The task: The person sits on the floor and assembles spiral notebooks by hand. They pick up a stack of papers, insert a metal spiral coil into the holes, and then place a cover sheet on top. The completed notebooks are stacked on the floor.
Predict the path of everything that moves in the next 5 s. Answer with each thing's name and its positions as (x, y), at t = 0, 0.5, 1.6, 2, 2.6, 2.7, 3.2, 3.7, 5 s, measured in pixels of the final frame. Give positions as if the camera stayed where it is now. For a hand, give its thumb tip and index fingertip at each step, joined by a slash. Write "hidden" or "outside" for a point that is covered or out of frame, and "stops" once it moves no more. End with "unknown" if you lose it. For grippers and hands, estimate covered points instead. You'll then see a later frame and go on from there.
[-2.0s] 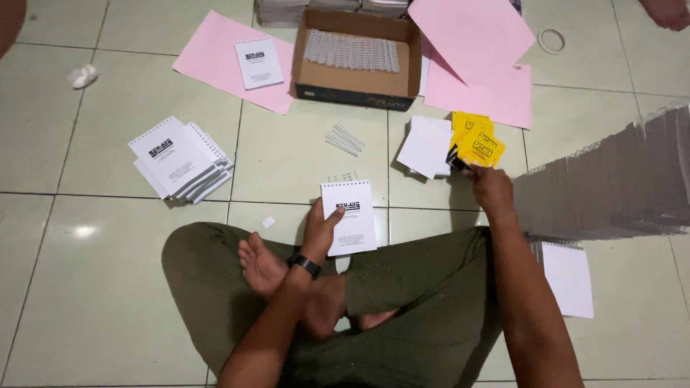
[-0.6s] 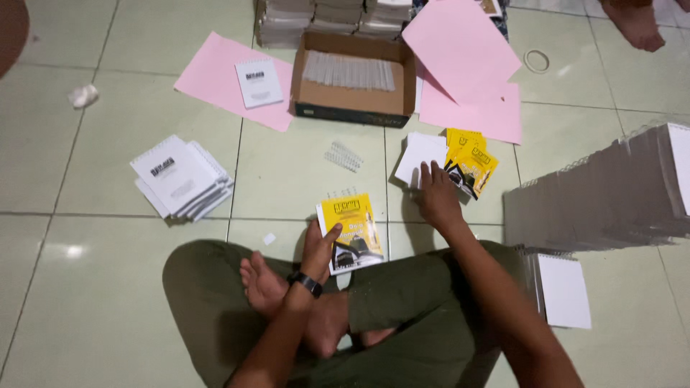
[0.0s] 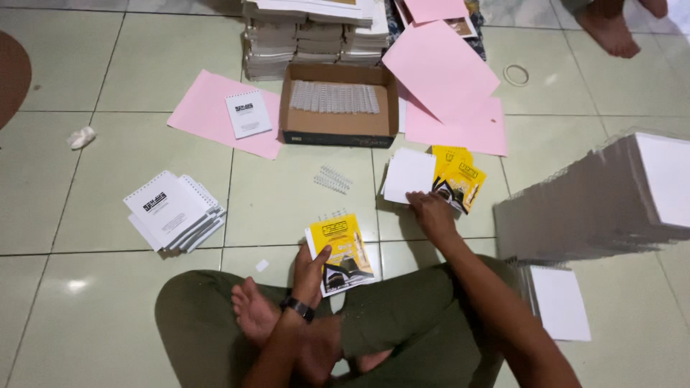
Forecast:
stack of white punched pages with black logo: (336, 258) (332, 252) (333, 258) (324, 249) (276, 193) (276, 194) (273, 194) (301, 223) (273, 192)
yellow printed cover: (342, 251) (337, 248) (335, 254) (343, 225) hidden hidden hidden hidden hidden
blank white cover sheet: (409, 177) (410, 177) (366, 224) (324, 251) (279, 199) (280, 201) (276, 200) (303, 225) (276, 198)
left hand: (330, 246)/(326, 239) (327, 242)/(322, 235) (316, 241)/(319, 234) (318, 240)/(309, 231) (269, 200)/(251, 191) (267, 201)/(251, 193) (265, 200)/(253, 195) (292, 222)/(280, 210) (267, 199)/(257, 186)
right hand: (412, 205)/(406, 196) (416, 205)/(415, 203) (384, 241)/(374, 233) (337, 258)/(349, 223) (286, 206)/(290, 193) (285, 205)/(289, 193) (282, 204)/(285, 201) (311, 237)/(317, 236) (284, 199)/(285, 186)

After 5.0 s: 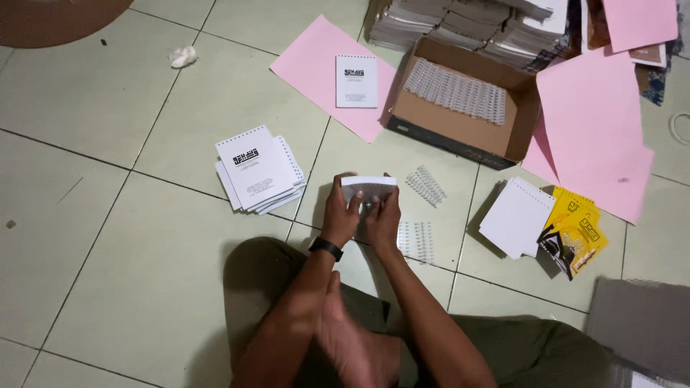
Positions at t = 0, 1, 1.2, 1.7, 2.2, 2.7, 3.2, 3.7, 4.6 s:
stack of white punched pages with black logo: (369, 188) (356, 297) (358, 325) (374, 353) outside outside outside outside outside
blank white cover sheet: (369, 194) (356, 298) (358, 327) (374, 354) outside outside outside outside outside
white metal spiral coil: (424, 242) (428, 246) (427, 246) (438, 298) outside outside outside outside outside
left hand: (361, 194)/(355, 176) (355, 294)/(333, 265) (353, 323)/(340, 297) (369, 348)/(351, 318) outside/(412, 384) outside/(435, 367) outside outside outside
right hand: (378, 199)/(383, 184) (430, 254)/(441, 245) (417, 255)/(427, 240) (438, 273)/(434, 264) outside/(475, 365) outside/(465, 379) outside outside outside

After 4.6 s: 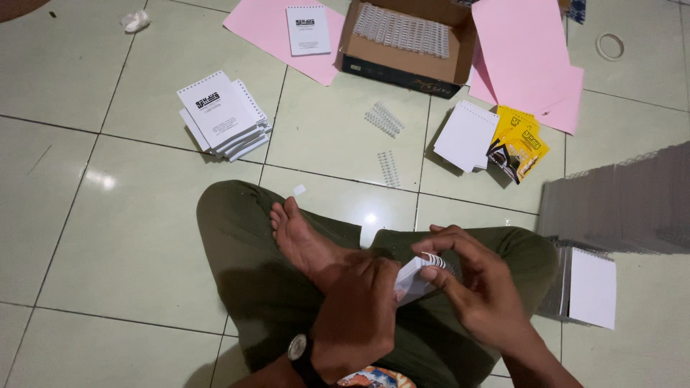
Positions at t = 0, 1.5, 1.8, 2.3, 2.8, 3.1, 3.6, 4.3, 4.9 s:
stack of white punched pages with black logo: (413, 281) (408, 269) (408, 270) (414, 279) (411, 278) (399, 270) (372, 264) (394, 279) (398, 283)
white metal spiral coil: (433, 260) (432, 254) (426, 263) (430, 272) (432, 277) (442, 284) (450, 274) (458, 304) (469, 320)
left hand: (394, 297)/(396, 286) (401, 285)/(397, 265) (401, 284)/(397, 270) (405, 286)/(410, 263) (405, 287)/(405, 268) (393, 294)/(410, 278) (405, 290)/(417, 288) (408, 312)/(413, 298) (437, 378)/(432, 340)
right hand: (422, 269)/(415, 250) (421, 257)/(417, 250) (421, 269)/(416, 254) (427, 278)/(418, 275) (422, 281)/(419, 269) (437, 297)/(427, 290) (443, 318)/(433, 302) (442, 330)/(460, 293) (471, 281)/(468, 263)

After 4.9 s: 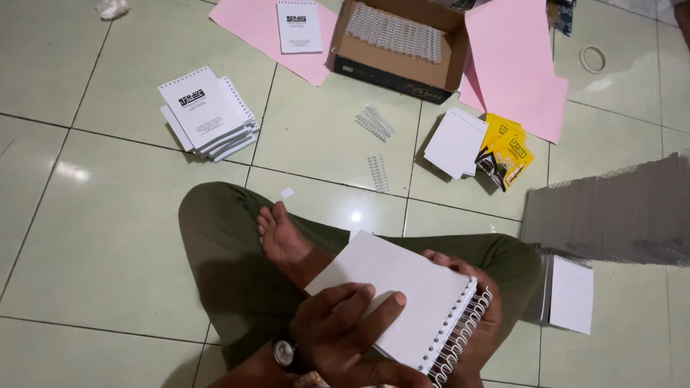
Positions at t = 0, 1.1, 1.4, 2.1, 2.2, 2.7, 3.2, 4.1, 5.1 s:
white metal spiral coil: (461, 335) (453, 325) (453, 329) (447, 336) (449, 337) (427, 322) (424, 320) (434, 338) (427, 334)
left hand: outside/(429, 363) (396, 348)/(404, 341) (401, 339)/(405, 340) (397, 333)/(405, 336) (405, 335)/(406, 338) (404, 326)/(401, 309) (358, 303)/(405, 307) (397, 324)/(409, 328) (373, 318)/(402, 314)
right hand: (464, 295)/(462, 277) (416, 372)/(426, 359) (414, 364)/(432, 349) (409, 360)/(426, 335) (412, 359)/(430, 340) (400, 342)/(416, 326) (411, 334)/(419, 327) (421, 342)/(431, 329) (429, 339)/(427, 310)

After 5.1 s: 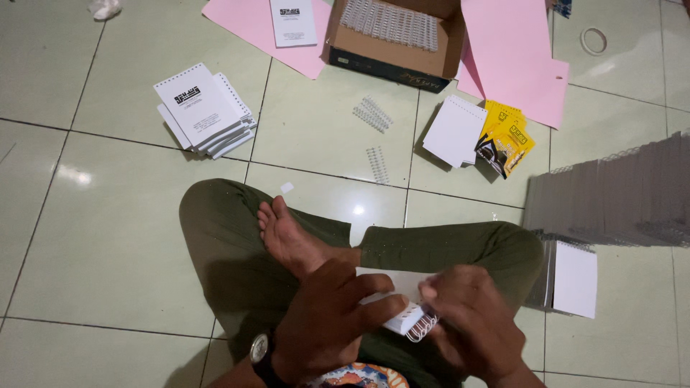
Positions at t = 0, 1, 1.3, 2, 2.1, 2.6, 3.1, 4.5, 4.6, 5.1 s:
stack of white punched pages with black logo: (388, 299) (400, 303) (397, 298) (402, 314) (400, 312) (404, 317) (400, 323) (381, 320) (381, 320) (376, 313)
white metal spiral coil: (427, 321) (423, 316) (425, 313) (426, 337) (424, 333) (423, 333) (429, 352) (439, 366) (438, 368) (427, 354)
left hand: (373, 306)/(401, 301) (371, 307)/(402, 295) (380, 300)/(398, 292) (356, 312)/(405, 307) (365, 310)/(398, 303) (361, 322)/(397, 310) (367, 365)/(396, 333) (400, 356)/(406, 352) (399, 355)/(407, 351) (394, 347)/(403, 334)
right hand: (429, 326)/(426, 297) (434, 313)/(427, 293) (432, 314)/(433, 279) (442, 332)/(446, 304) (439, 335)/(437, 292) (447, 321)/(450, 298) (444, 335)/(456, 313) (448, 332)/(461, 328) (450, 351)/(455, 337) (438, 354)/(434, 340)

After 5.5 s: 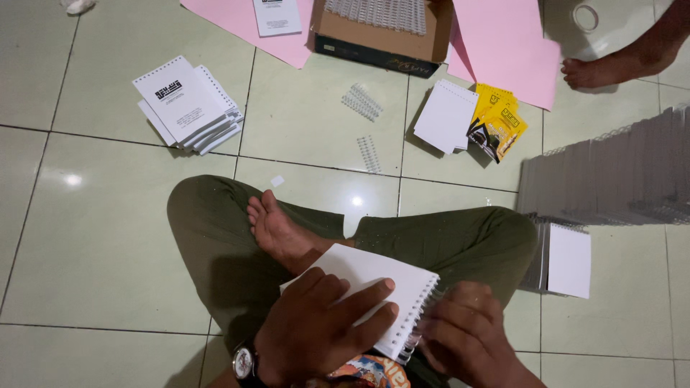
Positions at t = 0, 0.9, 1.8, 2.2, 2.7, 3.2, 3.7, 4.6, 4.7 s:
stack of white punched pages with black logo: (362, 299) (385, 295) (390, 284) (385, 282) (371, 268) (365, 185) (312, 108) (577, 290) (598, 293)
blank white cover sheet: hidden hidden (390, 292) (385, 288) (371, 273) (364, 192) (312, 112) (577, 290) (598, 293)
white metal spiral coil: (418, 329) (405, 300) (413, 276) (408, 273) (393, 256) (371, 174) (310, 99) (583, 249) (605, 251)
left hand: (377, 320)/(388, 310) (361, 302)/(389, 284) (360, 293)/(383, 275) (355, 290)/(380, 273) (354, 269)/(368, 251) (339, 182)/(344, 166) (301, 111)/(289, 101) (565, 303)/(558, 272) (577, 306)/(570, 275)
right hand: (413, 340)/(422, 325) (400, 309)/(397, 284) (404, 293)/(423, 280) (402, 281)/(412, 276) (398, 267)/(401, 256) (366, 199)/(392, 142) (319, 114)/(323, 114) (592, 318)/(602, 306) (609, 320)/(617, 308)

